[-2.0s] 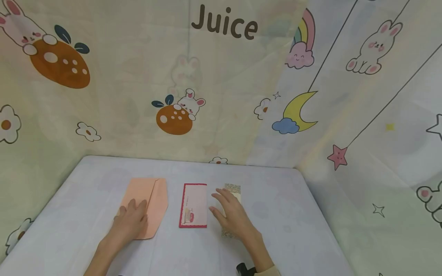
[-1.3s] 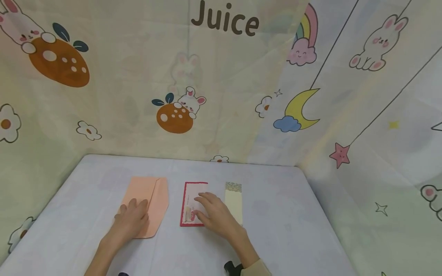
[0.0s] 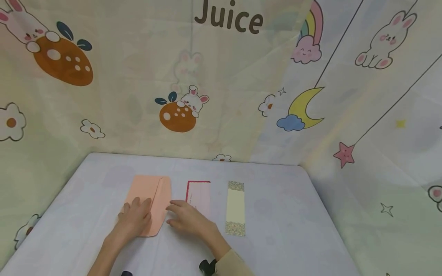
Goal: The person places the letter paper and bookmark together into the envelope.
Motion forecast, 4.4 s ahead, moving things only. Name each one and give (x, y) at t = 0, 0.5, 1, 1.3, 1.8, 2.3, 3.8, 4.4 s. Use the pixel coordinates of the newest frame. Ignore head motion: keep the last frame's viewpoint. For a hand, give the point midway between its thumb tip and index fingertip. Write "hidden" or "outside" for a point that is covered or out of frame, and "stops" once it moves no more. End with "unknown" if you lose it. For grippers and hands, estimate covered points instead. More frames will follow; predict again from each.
left hand: (150, 209) (150, 208) (153, 210) (152, 213) (149, 226) stops
right hand: (168, 217) (160, 219) (159, 219) (160, 220) (160, 219) (160, 220) (200, 200) (204, 198)

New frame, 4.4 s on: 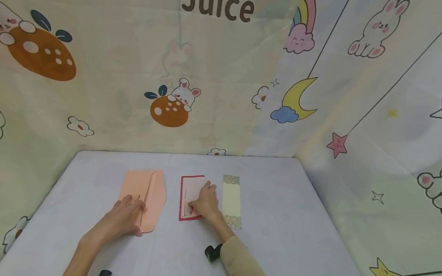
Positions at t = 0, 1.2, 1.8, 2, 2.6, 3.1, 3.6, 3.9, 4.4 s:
red-bordered pink letter paper: (193, 198) (190, 197) (181, 197) (177, 197) (165, 198) (158, 197) (155, 198) stops
right hand: (199, 194) (199, 194) (190, 194) (187, 195) (174, 195) (167, 196) (163, 197) (164, 197) (161, 197)

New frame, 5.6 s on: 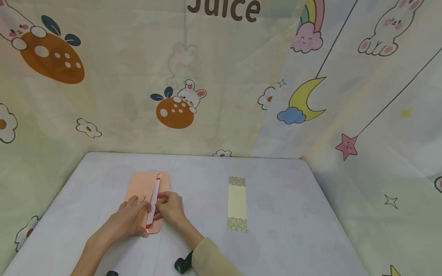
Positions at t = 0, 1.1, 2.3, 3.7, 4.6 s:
right hand: (156, 202) (153, 205) (193, 207) (235, 208) (240, 206)

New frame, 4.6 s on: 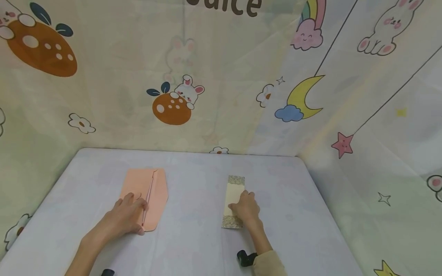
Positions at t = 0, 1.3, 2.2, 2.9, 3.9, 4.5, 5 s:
cream bookmark with patterned ends: (233, 201) (224, 198) (205, 197) (191, 199) (178, 198) (173, 198) (170, 198)
right hand: (237, 203) (234, 197) (215, 195) (201, 196) (188, 196) (183, 196) (180, 196)

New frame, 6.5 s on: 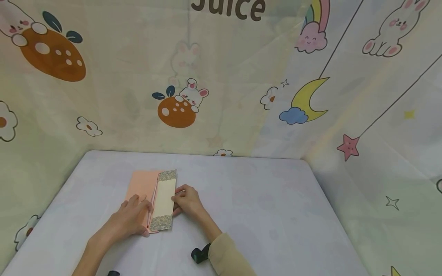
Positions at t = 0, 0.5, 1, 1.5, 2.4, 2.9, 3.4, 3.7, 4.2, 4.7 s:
cream bookmark with patterned ends: (164, 199) (162, 200) (160, 200) (159, 201) (155, 201) (154, 201) (153, 201) hidden hidden hidden
right hand: (173, 197) (170, 199) (166, 199) (163, 202) (157, 202) (154, 203) (153, 204) (155, 202) (152, 209) (152, 210)

